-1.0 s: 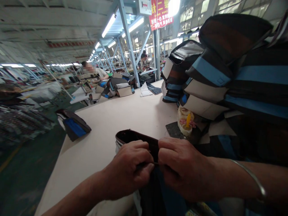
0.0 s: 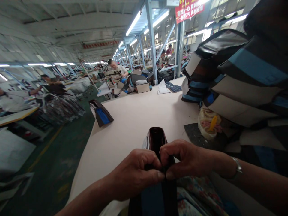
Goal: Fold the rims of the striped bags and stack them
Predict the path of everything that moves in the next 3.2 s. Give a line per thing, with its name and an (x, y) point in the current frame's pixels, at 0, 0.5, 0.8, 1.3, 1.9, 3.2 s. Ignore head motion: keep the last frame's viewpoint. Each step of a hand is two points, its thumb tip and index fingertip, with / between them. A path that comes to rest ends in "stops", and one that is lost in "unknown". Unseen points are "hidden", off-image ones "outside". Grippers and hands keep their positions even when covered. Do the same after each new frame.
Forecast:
dark bag with light blue stripe: (154, 174) (157, 171) (159, 169) (159, 168) (157, 167) (159, 175)
left hand: (163, 179)/(157, 179) (162, 171)/(155, 178) (153, 169)/(149, 174) (152, 172)/(150, 178) (150, 171)/(149, 178) (157, 187)/(152, 196)
right hand: (168, 183)/(167, 171) (167, 169)/(168, 170) (167, 166)/(165, 168) (168, 161)/(161, 160) (163, 167)/(161, 169) (162, 186)/(169, 189)

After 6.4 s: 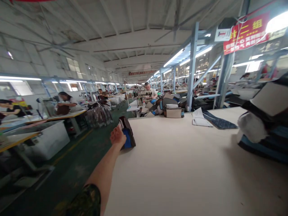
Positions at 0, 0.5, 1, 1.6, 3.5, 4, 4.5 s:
dark bag with royal blue stripe: (126, 134) (141, 165) outside hidden hidden hidden hidden
left hand: (125, 134)/(120, 128) (151, 175)/(150, 175) unknown

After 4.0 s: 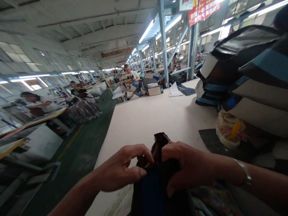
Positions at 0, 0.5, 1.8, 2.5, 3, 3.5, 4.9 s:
dark bag with royal blue stripe: (160, 177) (161, 180) (163, 182) (169, 180) (163, 168) (151, 165) (163, 187)
left hand: (147, 174)/(151, 169) (163, 186)/(158, 184) (165, 172)/(157, 185) (162, 169)/(163, 178) (146, 153)/(148, 159) (163, 176)/(168, 159) (177, 178)/(171, 182)
right hand: (171, 203)/(166, 173) (172, 204)/(169, 177) (175, 180)/(173, 182) (175, 178)/(177, 182) (194, 187)/(190, 167) (171, 173)/(173, 171) (181, 178)/(181, 177)

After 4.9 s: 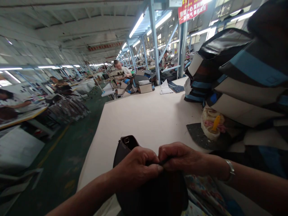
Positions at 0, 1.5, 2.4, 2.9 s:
dark bag with royal blue stripe: (148, 180) (165, 172) (162, 176) (165, 178)
left hand: (162, 170)/(157, 175) (147, 159)/(145, 165) (159, 180)/(152, 182) (160, 177)/(152, 179)
right hand: (166, 169)/(166, 168) (170, 178)/(163, 154) (163, 179)/(164, 172) (161, 171)/(164, 171)

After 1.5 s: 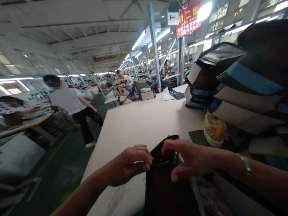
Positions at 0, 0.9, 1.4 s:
dark bag with royal blue stripe: (169, 180) (165, 184) (168, 186)
left hand: (151, 167)/(149, 173) (163, 189)/(156, 191) (163, 186)/(156, 188)
right hand: (173, 186)/(166, 162) (166, 188)/(167, 180) (164, 179)/(167, 179)

